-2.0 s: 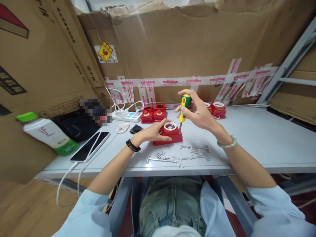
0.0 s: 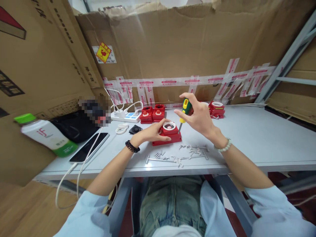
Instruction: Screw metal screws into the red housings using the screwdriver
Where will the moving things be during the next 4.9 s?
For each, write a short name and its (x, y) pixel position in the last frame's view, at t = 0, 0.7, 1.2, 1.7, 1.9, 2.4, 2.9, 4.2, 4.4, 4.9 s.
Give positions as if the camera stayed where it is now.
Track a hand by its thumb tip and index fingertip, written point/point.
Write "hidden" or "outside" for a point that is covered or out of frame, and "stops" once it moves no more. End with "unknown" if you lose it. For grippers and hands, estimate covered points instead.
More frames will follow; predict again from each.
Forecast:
green and yellow screwdriver: (184, 114) (185, 111) (184, 112) (184, 111) (186, 112) (187, 111) (189, 110) (170, 129) (174, 124) (184, 107)
red housing with white ring: (167, 134) (167, 133) (168, 134) (167, 134) (167, 134) (167, 134) (167, 134) (174, 134) (175, 134) (178, 134)
small metal screw: hidden hidden hidden hidden hidden hidden hidden (161, 154) (163, 148) (165, 125)
left hand: (171, 140)/(172, 124) (171, 140)/(172, 124) (171, 140)/(172, 124) (171, 140)/(172, 123) (172, 140)/(172, 123) (172, 140)/(172, 122) (159, 140)/(158, 128) unknown
right hand: (178, 111)/(180, 98) (181, 113)/(180, 98) (179, 114)/(179, 97) (179, 113)/(182, 98) (178, 110)/(185, 96) (183, 111)/(185, 98) (185, 108)/(189, 96) (166, 129)/(167, 116) (170, 123)/(173, 110) (181, 103)/(189, 93)

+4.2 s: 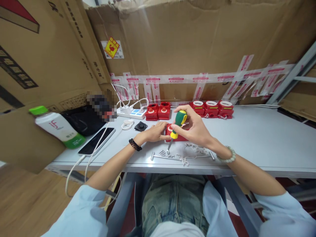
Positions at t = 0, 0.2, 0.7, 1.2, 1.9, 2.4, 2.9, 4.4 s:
green and yellow screwdriver: (177, 127) (182, 122) (192, 105) (188, 109) (175, 108) (174, 108) (173, 108) (177, 108)
red housing with white ring: (179, 133) (180, 133) (183, 133) (186, 134) stops
small metal screw: (167, 152) (169, 146) (171, 123) (171, 127) (173, 128) hidden hidden hidden
right hand: (173, 127)/(174, 113) (178, 121)/(181, 108) (189, 101)/(198, 90) (185, 105)/(192, 95) (168, 106)/(169, 93) (169, 103)/(171, 91) (172, 102)/(170, 90) (172, 102)/(172, 91)

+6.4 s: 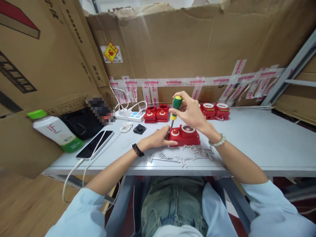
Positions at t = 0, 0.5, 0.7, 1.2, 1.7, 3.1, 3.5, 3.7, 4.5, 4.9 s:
green and yellow screwdriver: (175, 111) (166, 128) (165, 130) (173, 122) (185, 114) (177, 116) stops
small metal screw: hidden hidden (162, 152) (161, 146) (172, 136) (173, 137) stops
right hand: (169, 108)/(173, 98) (163, 130)/(163, 118) (161, 130)/(161, 118) (169, 120)/(173, 107) (181, 110)/(187, 100) (168, 113)/(172, 102) (174, 112)/(172, 102) (175, 110)/(174, 104) (170, 113)/(171, 99) (171, 114)/(171, 98)

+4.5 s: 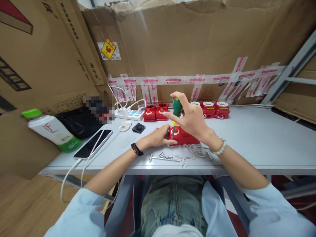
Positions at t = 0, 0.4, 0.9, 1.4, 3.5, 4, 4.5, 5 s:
green and yellow screwdriver: (176, 115) (177, 115) (178, 115) (178, 115) (180, 116) (178, 117) (214, 117) (208, 136)
red housing with white ring: (184, 136) (184, 136) (183, 135) (184, 135) (184, 135) (183, 136) (175, 132) (171, 130)
left hand: (177, 142)/(170, 134) (177, 142)/(168, 135) (178, 142)/(169, 135) (177, 142)/(168, 135) (176, 142)/(171, 134) (177, 142)/(172, 133) (169, 138)/(165, 130) (174, 137)/(173, 118)
right hand: (170, 112)/(170, 97) (170, 113)/(170, 97) (173, 113)/(171, 97) (173, 114)/(170, 98) (173, 116)/(176, 106) (171, 109)/(180, 106) (201, 120)/(202, 119) (207, 142)/(207, 143)

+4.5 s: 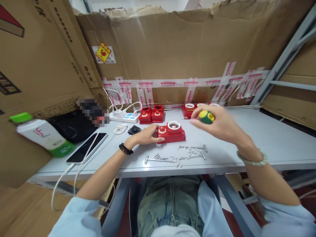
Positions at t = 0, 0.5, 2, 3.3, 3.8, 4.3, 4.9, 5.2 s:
green and yellow screwdriver: (205, 118) (202, 136) (200, 142) (198, 124) (193, 125) (193, 126) (189, 128) (195, 124)
red housing with white ring: (170, 133) (166, 131) (158, 128) (159, 127) (160, 124) (158, 128) (157, 129) (161, 123)
thin white cord: hidden (185, 143) (183, 137) (181, 134) (180, 135) (180, 135) (178, 136) (178, 132)
left hand: (164, 139)/(161, 131) (169, 138)/(168, 120) (160, 134)/(161, 119) (161, 132)/(160, 117) (161, 129)/(159, 114) (160, 133)/(160, 119) (160, 133)/(160, 118) (161, 128)/(160, 113)
right hand: (194, 121)/(195, 120) (201, 142)/(201, 143) (196, 153)/(197, 150) (186, 124)/(185, 125) (182, 126)/(180, 125) (185, 129)/(187, 129) (183, 131)/(187, 130) (182, 123)/(184, 124)

